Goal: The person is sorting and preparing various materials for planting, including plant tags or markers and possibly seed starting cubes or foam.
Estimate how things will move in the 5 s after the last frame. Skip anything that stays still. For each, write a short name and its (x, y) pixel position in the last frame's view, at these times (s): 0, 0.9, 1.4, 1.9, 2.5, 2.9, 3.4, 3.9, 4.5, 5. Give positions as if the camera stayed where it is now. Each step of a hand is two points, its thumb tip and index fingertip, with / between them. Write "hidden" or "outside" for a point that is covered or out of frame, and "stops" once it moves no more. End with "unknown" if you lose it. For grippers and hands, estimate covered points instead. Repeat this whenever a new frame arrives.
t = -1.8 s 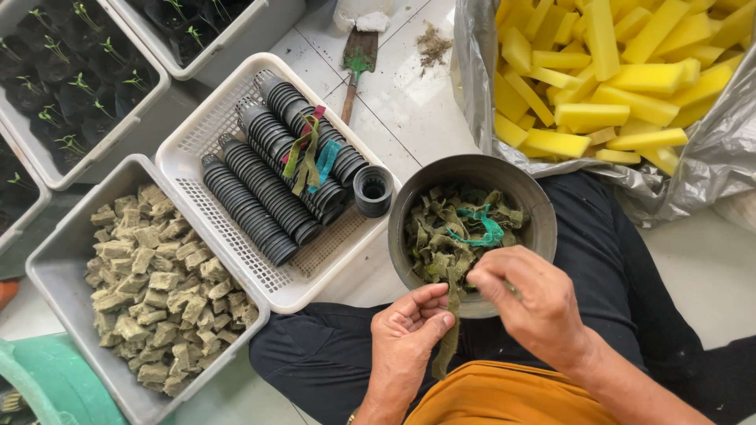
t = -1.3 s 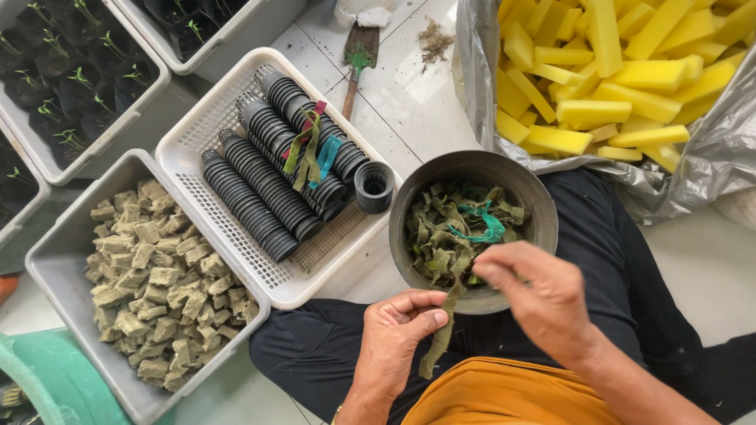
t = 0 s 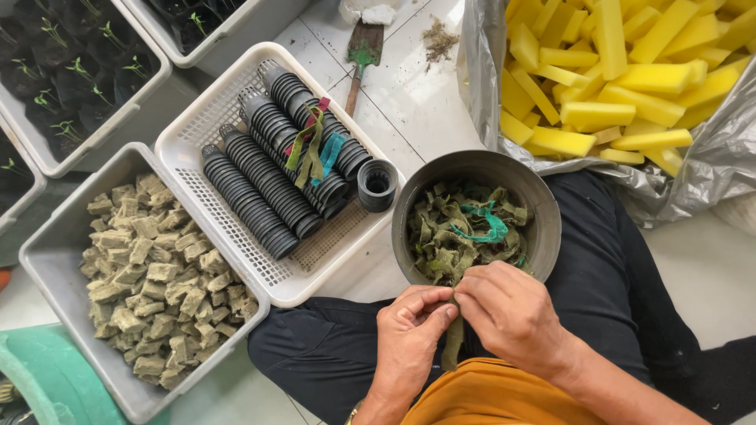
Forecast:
olive green felt strip: (455, 325) (449, 289) (451, 301) (459, 317) (454, 309) (451, 298) (443, 284) (438, 281) (447, 284) (432, 279)
left hand: (453, 308)/(454, 295) (430, 292)/(433, 290) (445, 309)/(448, 308) (445, 311)/(449, 307) (442, 307)/(445, 305) (435, 297)/(439, 294) (434, 289)/(436, 289) (425, 287)/(426, 283) (442, 297)/(439, 285) (423, 287)/(417, 278)
right hand: (462, 293)/(464, 287) (470, 277)/(473, 269) (467, 292)/(470, 290) (490, 266)/(489, 267) (487, 274)/(480, 270) (472, 283)/(471, 283) (461, 295)/(467, 288) (457, 294)/(458, 280) (464, 292)/(466, 280) (469, 294)/(470, 283)

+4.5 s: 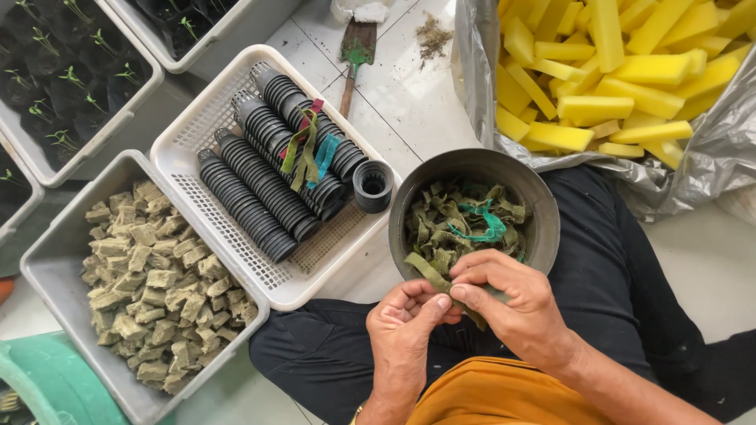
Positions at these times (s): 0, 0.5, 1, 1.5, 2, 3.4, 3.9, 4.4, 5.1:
olive green felt strip: (444, 286) (429, 281) (424, 279) (426, 277) (425, 285) hidden hidden hidden hidden
dark olive felt strip: hidden hidden hidden hidden hidden (471, 252) (486, 264) (467, 278) (454, 299)
left hand: (440, 298)/(436, 286) (420, 289)/(414, 279) (417, 285)/(410, 276) (420, 284)/(419, 274) (428, 296)/(425, 284) (387, 250)/(386, 238) (478, 263)/(478, 253) (448, 263)/(457, 262) (454, 277)/(464, 278)
right hand: (461, 293)/(462, 281) (466, 296)/(466, 284) (484, 276)/(488, 274) (461, 297)/(462, 289) (450, 299)/(443, 291) (479, 264)/(470, 247) (502, 260)/(491, 262) (472, 270)/(471, 258) (463, 280)/(464, 260)

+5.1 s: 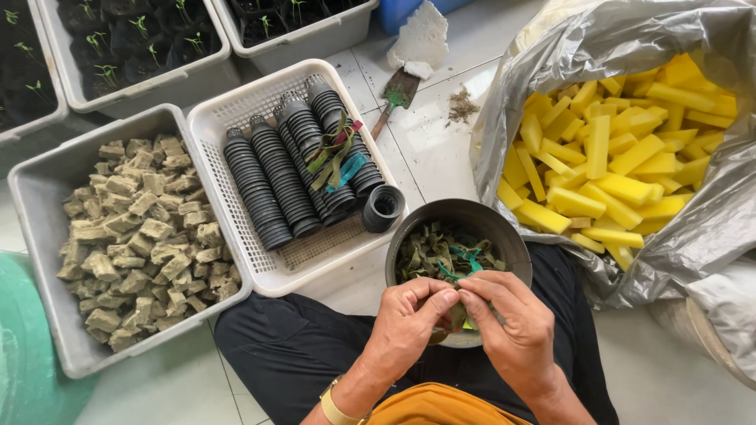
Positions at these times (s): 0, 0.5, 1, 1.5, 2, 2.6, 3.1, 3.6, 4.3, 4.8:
dark olive felt strip: (450, 312) (449, 310) (432, 318) (441, 305) (443, 301) (442, 293) (446, 296) (444, 293) (442, 285) (441, 282)
left hand: (452, 294)/(459, 298) (450, 303)/(456, 293) (435, 295)/(438, 291) (432, 285)/(432, 282) (422, 286)/(423, 281) (426, 286)/(423, 276) (433, 291)/(433, 280) (428, 286)/(428, 277) (435, 291)/(439, 293) (428, 281)/(435, 285)
right hand: (465, 294)/(471, 277) (480, 285)/(489, 273) (504, 273)/(503, 272) (442, 311)/(446, 295) (463, 292)/(466, 280) (471, 299)/(474, 285) (473, 293)/(475, 284) (468, 306)/(467, 297) (467, 300)/(469, 286) (465, 297)/(472, 287)

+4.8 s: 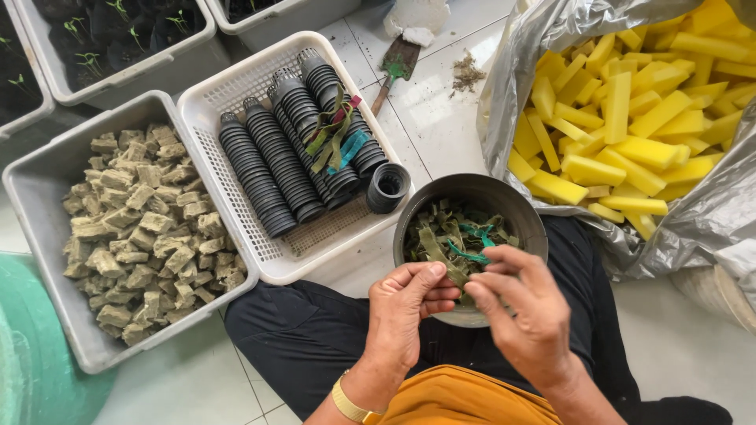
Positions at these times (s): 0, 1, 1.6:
dark olive felt strip: (449, 267) (471, 298) (458, 280)
left hand: (436, 266)/(443, 269) (456, 279)/(462, 273) (450, 274)/(455, 274)
right hand: (474, 281)/(482, 271) (484, 286)/(475, 279) (462, 289)/(465, 278)

